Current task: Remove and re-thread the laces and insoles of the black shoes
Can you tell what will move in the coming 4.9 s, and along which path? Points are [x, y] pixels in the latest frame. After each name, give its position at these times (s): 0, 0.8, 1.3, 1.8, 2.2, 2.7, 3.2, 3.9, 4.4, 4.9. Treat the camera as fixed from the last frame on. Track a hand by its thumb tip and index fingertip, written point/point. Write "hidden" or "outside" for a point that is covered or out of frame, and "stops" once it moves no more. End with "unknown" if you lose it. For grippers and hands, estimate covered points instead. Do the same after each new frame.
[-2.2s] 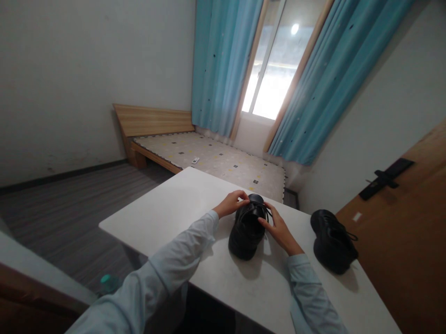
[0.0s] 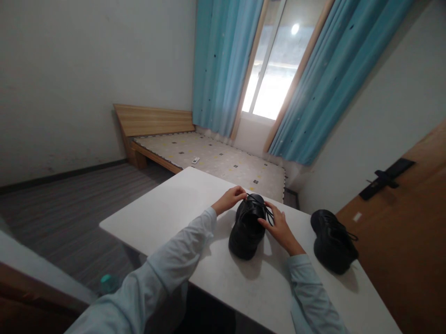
black shoelace: [257, 202] [254, 200] [254, 202] [249, 196] [241, 188] [242, 182] [261, 200] [273, 209] [276, 212] [273, 217]
left hand: [248, 195]/[245, 197] [248, 193]/[244, 195] [245, 205]/[243, 201] [240, 188]/[238, 191] [235, 180]/[232, 184] [236, 179]/[233, 179] [257, 203]/[253, 197] [252, 197]/[250, 195] [247, 201]/[246, 201] [247, 201]/[247, 200]
right hand: [258, 218]/[264, 203] [259, 218]/[264, 202] [259, 218]/[264, 202] [260, 218]/[266, 202] [260, 218]/[263, 204] [259, 218]/[264, 202] [262, 213]/[264, 197] [280, 204]/[278, 201] [293, 206]/[291, 207] [278, 213]/[276, 212]

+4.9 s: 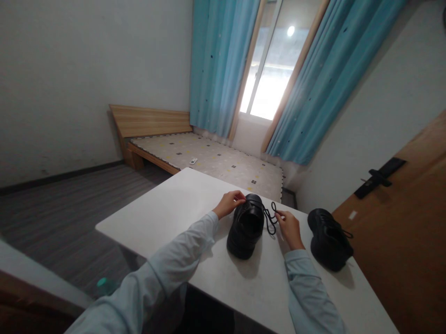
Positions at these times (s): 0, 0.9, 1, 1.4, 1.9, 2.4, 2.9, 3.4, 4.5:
black shoelace: [271, 217] [268, 216] [267, 215] [266, 213] [265, 213] [265, 215] [237, 200] [230, 189] [231, 197]
left hand: [245, 202]/[245, 201] [244, 196]/[243, 198] [244, 195]/[242, 197] [243, 192]/[241, 194] [245, 200]/[245, 199] [245, 201]/[246, 200] [235, 200]/[239, 199] [219, 185]/[222, 185] [241, 195]/[239, 193]
right hand: [276, 213]/[273, 212] [260, 218]/[265, 200] [260, 218]/[265, 200] [260, 218]/[265, 200] [259, 218]/[264, 200] [259, 218]/[261, 203] [259, 218]/[263, 207] stops

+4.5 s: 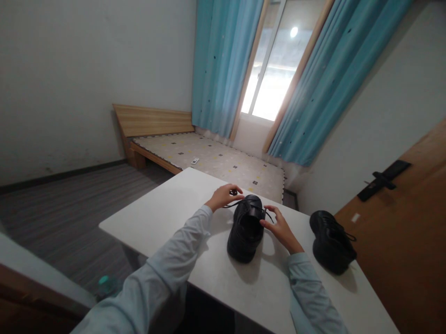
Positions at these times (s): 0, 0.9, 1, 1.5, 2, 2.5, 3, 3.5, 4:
black shoelace: [232, 198] [227, 192] [229, 191] [226, 201] [232, 189] [232, 190] [229, 209] [223, 195] [192, 185]
left hand: [242, 196]/[241, 193] [226, 185]/[226, 186] [229, 188]/[227, 189] [227, 203]/[224, 200] [225, 178]/[227, 181] [234, 178]/[232, 184] [247, 202]/[248, 198] [230, 195]/[233, 192] [206, 180]/[208, 179]

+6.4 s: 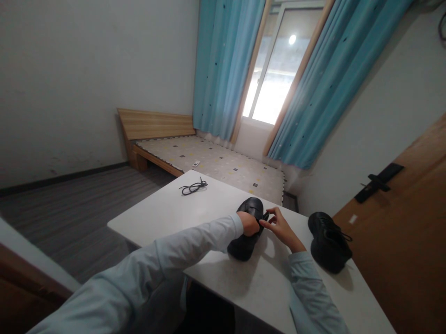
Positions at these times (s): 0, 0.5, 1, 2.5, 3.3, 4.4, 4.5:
gray insole: hidden hidden hidden [256, 219] [253, 225] [251, 206] [248, 206]
right hand: [261, 221]/[267, 213] [260, 220]/[267, 213] [262, 220]/[268, 213] [257, 220]/[254, 218] [265, 227]/[258, 224] [253, 229]/[243, 226] [253, 226]/[243, 220]

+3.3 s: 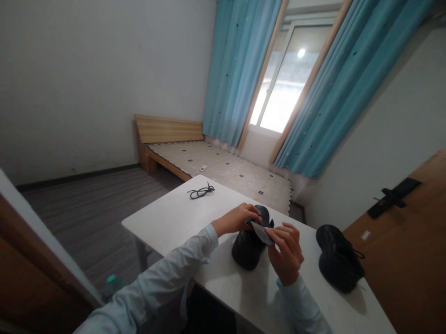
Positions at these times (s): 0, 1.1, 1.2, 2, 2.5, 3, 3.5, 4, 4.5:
black shoe: [250, 241] [250, 241] [250, 241] [250, 241] [250, 241] [250, 241] [250, 241] [252, 233] [253, 232]
gray insole: [261, 231] [260, 213] [256, 213] [241, 206] [210, 190] [203, 192] stops
left hand: [255, 228]/[261, 223] [251, 204]/[263, 202] [249, 205]/[258, 199] [237, 205]/[240, 193] [206, 191]/[206, 182] [195, 193]/[196, 186] [221, 196]/[221, 191] [260, 266]/[259, 247] [253, 249]/[257, 241]
right hand: [271, 235]/[265, 231] [259, 237]/[249, 233] [259, 234]/[249, 227] [266, 231]/[264, 216] [268, 226]/[265, 218] [267, 225]/[264, 219] [267, 225]/[263, 223] [271, 225]/[267, 222] [279, 226]/[273, 220]

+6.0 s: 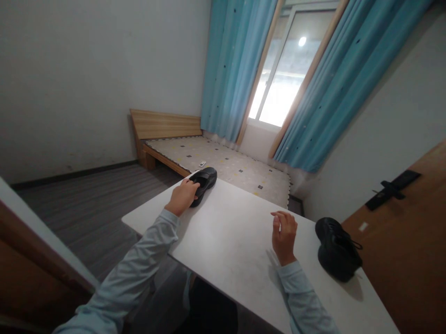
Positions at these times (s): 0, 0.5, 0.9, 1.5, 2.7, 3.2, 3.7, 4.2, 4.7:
black shoe: [337, 249] [337, 249] [337, 249] [337, 249] hidden [317, 235] [283, 215] [257, 227] [254, 231]
left hand: [195, 196]/[199, 190] [192, 192]/[197, 185] [206, 191]/[205, 182] [256, 218]/[259, 213] [247, 218]/[249, 219] [248, 218]/[249, 220] [247, 210]/[251, 210] [255, 212]/[259, 203] [256, 221]/[262, 214]

